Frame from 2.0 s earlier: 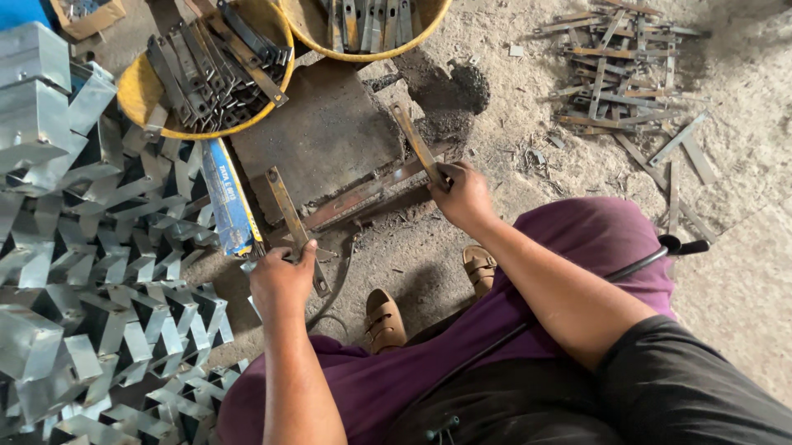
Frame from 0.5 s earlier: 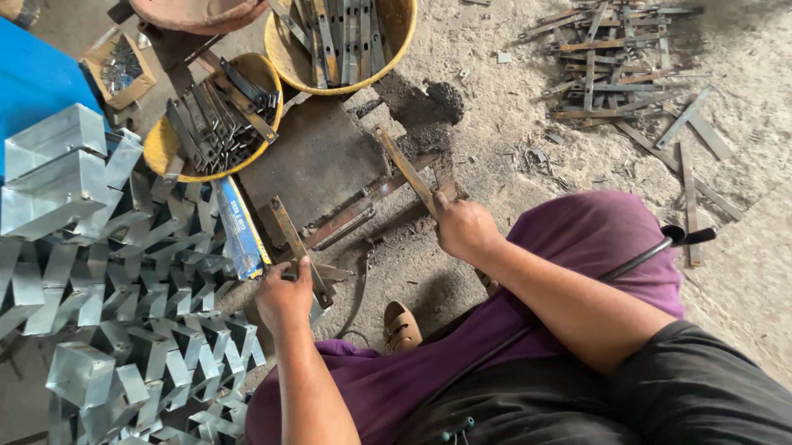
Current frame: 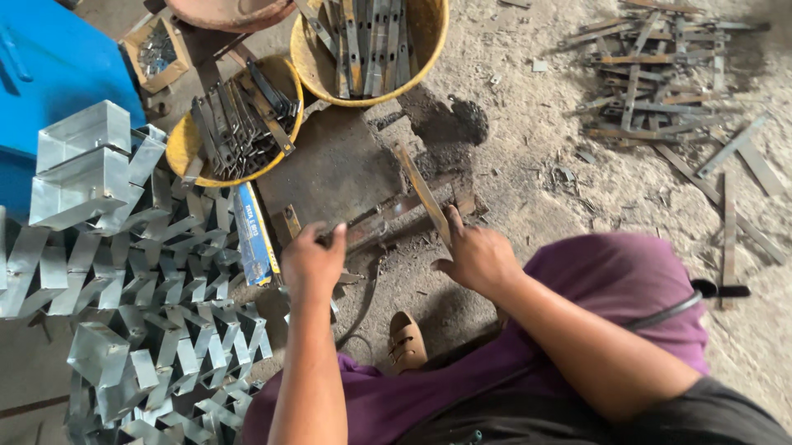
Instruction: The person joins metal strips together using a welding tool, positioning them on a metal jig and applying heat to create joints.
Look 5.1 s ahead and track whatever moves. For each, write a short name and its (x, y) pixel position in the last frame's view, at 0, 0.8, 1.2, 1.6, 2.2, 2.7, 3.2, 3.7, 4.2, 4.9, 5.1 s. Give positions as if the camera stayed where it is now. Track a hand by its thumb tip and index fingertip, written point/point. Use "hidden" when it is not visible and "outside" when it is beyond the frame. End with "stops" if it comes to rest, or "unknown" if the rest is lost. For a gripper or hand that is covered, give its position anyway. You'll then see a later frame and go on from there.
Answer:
rusty flat metal strip with end holes: (302, 250) (292, 262) stops
rusty flat metal strip with end holes: (424, 198) (425, 210) (410, 216) stops
gray metal strip with center hole: (375, 52) (387, 51) (389, 73) (413, 206) (364, 346) (354, 357) (379, 308) (291, 242) (303, 239) (335, 249) (344, 247)
left hand: (344, 227)/(326, 226) (382, 118)/(370, 111) (369, 119)/(384, 121) (402, 244)/(385, 247) (370, 344)/(356, 349) (364, 349)/(350, 349) (378, 305)/(382, 292) (295, 265)/(284, 250) (306, 260)/(297, 245) (346, 259)/(342, 240) (353, 258)/(349, 240)
right hand: (436, 268)/(458, 204) (432, 252)/(445, 204) (445, 225)/(447, 198) (426, 246)/(409, 204) (392, 325)/(399, 317) (384, 333)/(392, 327) (408, 310)/(413, 290) (383, 175)/(396, 150) (381, 164)/(393, 160) (385, 158)/(396, 147) (407, 163)/(418, 147)

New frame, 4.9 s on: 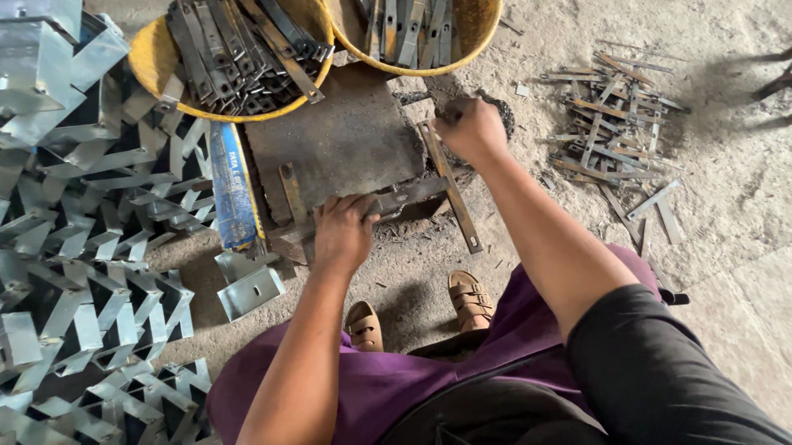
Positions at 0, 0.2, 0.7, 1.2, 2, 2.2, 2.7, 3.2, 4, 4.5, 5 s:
rusty flat metal strip with end holes: (298, 216) (298, 216) (298, 216) (298, 216) (314, 224) (316, 224) (318, 223) (303, 213) stops
gray metal strip with center hole: (384, 201) (390, 201) (389, 202) (397, 197) (381, 199) (384, 199) (392, 196) (373, 193) (375, 192) stops
black welding electrode holder with cable: (676, 298) (676, 298) (676, 298) (676, 298) (676, 298) (676, 298) (676, 298) (686, 321) (645, 214) (580, 214) (582, 212)
left hand: (375, 217)/(372, 196) (381, 217)/(378, 198) (382, 216)/(379, 197) (385, 211)/(382, 192) (335, 226)/(330, 187) (337, 227)/(331, 187) (340, 228)/(336, 186) (393, 237)/(384, 192) (394, 236)/(378, 189) (390, 228)/(373, 185) (391, 226)/(374, 185)
right hand: (436, 122)/(444, 115) (459, 133)/(469, 121) (468, 143)/(476, 128) (457, 157)/(465, 140) (457, 179)/(424, 162) (447, 186)/(427, 166) (499, 192)/(506, 148) (680, 278)/(655, 296) (603, 176)/(617, 149) (532, 226)/(547, 193) (532, 225)/(547, 192)

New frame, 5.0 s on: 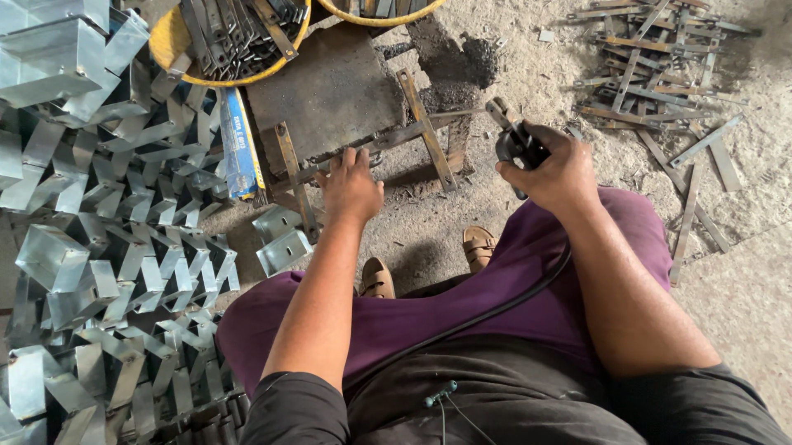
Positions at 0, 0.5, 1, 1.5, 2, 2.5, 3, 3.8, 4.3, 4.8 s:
black welding electrode holder with cable: (519, 138) (524, 143) (523, 143) (521, 141) (518, 145) (514, 147) (503, 151) (419, 131) (198, 282) (196, 277)
left hand: (380, 185)/(361, 148) (382, 187)/(365, 150) (381, 183)/(362, 148) (382, 181)/(364, 144) (384, 180)/(366, 143) (384, 179)/(366, 141) (381, 185)/(363, 144) (384, 186)/(365, 139) (379, 171)/(363, 138) (374, 170)/(356, 136)
right hand: (502, 166)/(520, 132) (505, 168)/(517, 137) (506, 166)/(511, 145) (502, 173)/(523, 131) (498, 169)/(518, 129) (499, 180)/(519, 128) (489, 184)/(507, 132) (489, 124)/(479, 95) (294, 281)/(262, 249) (296, 263)/(262, 235)

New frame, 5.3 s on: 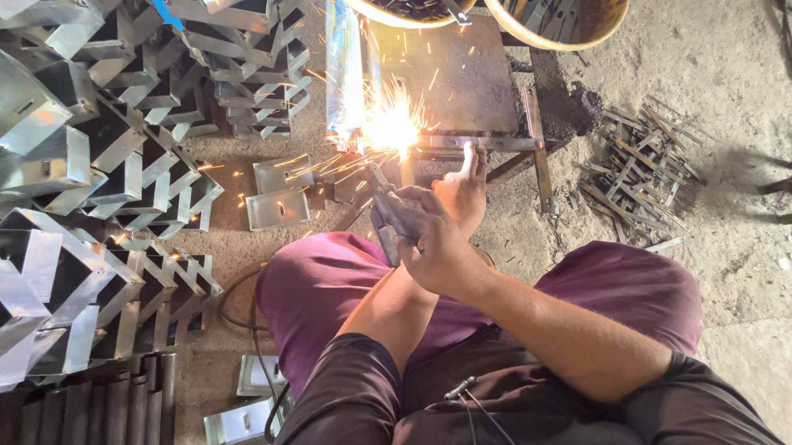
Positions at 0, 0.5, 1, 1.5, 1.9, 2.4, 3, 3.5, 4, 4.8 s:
rusty flat metal strip with end holes: (402, 142) (402, 142) (402, 142) (402, 142) (402, 142) (402, 142) (402, 142) (405, 86) (408, 19) (420, 28)
rusty flat metal strip with end holes: (538, 148) (538, 148) (538, 148) (538, 148) (538, 148) (538, 148) (538, 148) (545, 133) (466, 148) (466, 152)
gray metal strip with center hole: (470, 143) (468, 142) (468, 141) (464, 142) (466, 143) (459, 150) (445, 152) (483, 123) (432, 80) (440, 77)
black welding electrode holder with cable: (394, 216) (390, 214) (392, 212) (390, 211) (395, 212) (507, 172) (611, 209) (631, 209) (559, 200) (563, 196)
left hand: (470, 180)/(475, 152) (471, 179)/(472, 149) (468, 185)/(474, 146) (463, 186)/(469, 150) (464, 181)/(473, 146) (460, 194)/(469, 153) (457, 157)/(453, 152) (476, 139)/(472, 132) (439, 96)/(441, 86) (450, 93)/(451, 80)
right hand: (404, 243)/(383, 194) (401, 241)/(385, 195) (402, 237)/(391, 190) (399, 234)/(385, 186) (401, 234)/(392, 185) (495, 195)/(515, 147) (646, 202)/(607, 200) (635, 208)/(629, 200) (539, 234)/(568, 192) (538, 230)/(568, 187)

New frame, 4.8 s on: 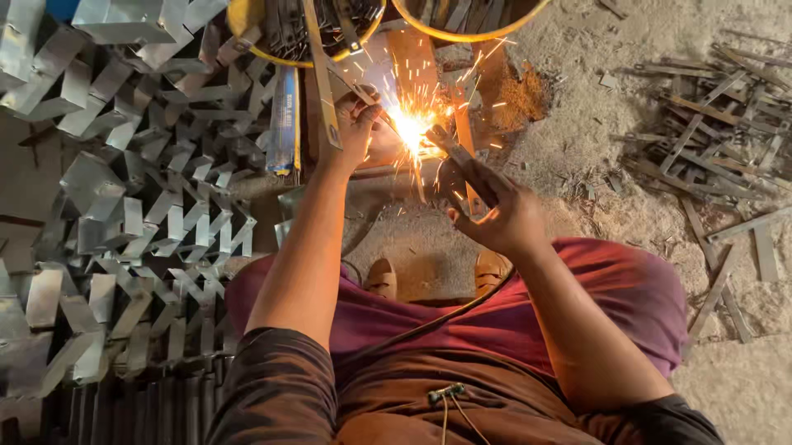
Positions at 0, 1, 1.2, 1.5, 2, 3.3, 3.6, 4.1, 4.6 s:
rusty flat metal strip with end holes: (322, 72) (334, 68) (338, 67) (339, 67) (337, 69) (407, 150) stops
rusty flat metal strip with end holes: (412, 151) (413, 148) (414, 147) (414, 147) (412, 149) (268, 100) (301, 65) (324, 65) (328, 66)
gray metal strip with center hole: (365, 98) (370, 92) (373, 89) (373, 89) (371, 90) (342, 123) (353, 103) (362, 95) (366, 93)
black welding electrode holder with cable: (465, 168) (463, 176) (463, 174) (457, 171) (458, 173) (486, 166) (456, 174) (453, 171) (452, 167)
left hand: (379, 106)/(377, 95) (384, 103)/(374, 98) (384, 102)/(368, 102) (387, 100)/(370, 106) (386, 100)/(378, 90) (360, 130)/(365, 127) (373, 121)/(369, 122) (382, 119)/(379, 113) (385, 116)/(383, 111)
right hand: (450, 209)/(468, 157) (451, 218)/(462, 160) (448, 219)/(449, 161) (447, 214)/(456, 162) (447, 216)/(466, 162) (467, 199)/(499, 164) (443, 213)/(467, 163) (439, 207)/(456, 162) (439, 206)/(460, 161)

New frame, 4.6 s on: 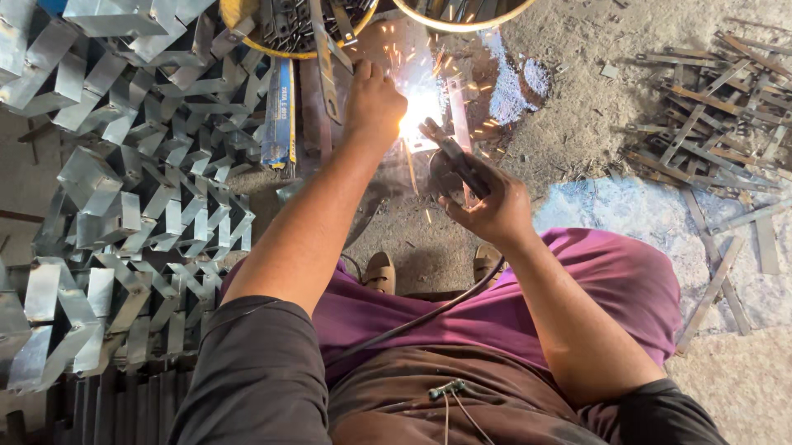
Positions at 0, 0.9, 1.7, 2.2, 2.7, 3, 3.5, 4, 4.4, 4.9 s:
rusty flat metal strip with end holes: (407, 142) (410, 142) (415, 141) (460, 205) (554, 166) (649, 127) hidden hidden hidden hidden
rusty flat metal strip with end holes: (324, 57) (320, 71) (310, 45) (327, 154) (517, 104) (703, 55) hidden hidden hidden hidden
gray metal strip with center hole: (365, 84) (366, 84) (362, 90) (399, 180) (536, 137) (676, 94) hidden hidden hidden hidden
black welding electrode holder with cable: (455, 161) (465, 158) (518, 147) (738, 289) outside hidden hidden hidden hidden hidden
pair of gray metal strips: hidden hidden hidden hidden hidden hidden hidden (272, 16) (277, 23) (333, 130)
left hand: (385, 108)/(383, 103) (385, 106)/(384, 102) (390, 111)/(386, 107) (410, 196)/(422, 174) (650, 171)/(665, 146) (435, 155)/(433, 147) (313, 112)/(310, 111) (294, 50)/(297, 53) (296, 68)/(293, 62) (348, 187)/(364, 188)
right hand: (442, 202)/(463, 154) (449, 198)/(474, 152) (504, 166)/(530, 139) (776, 301)/(745, 290) (785, 315)/(788, 342) (571, 281)/(593, 293) (529, 279)/(535, 285) (467, 219)/(473, 232) (463, 214)/(469, 224) (448, 215)/(451, 215)

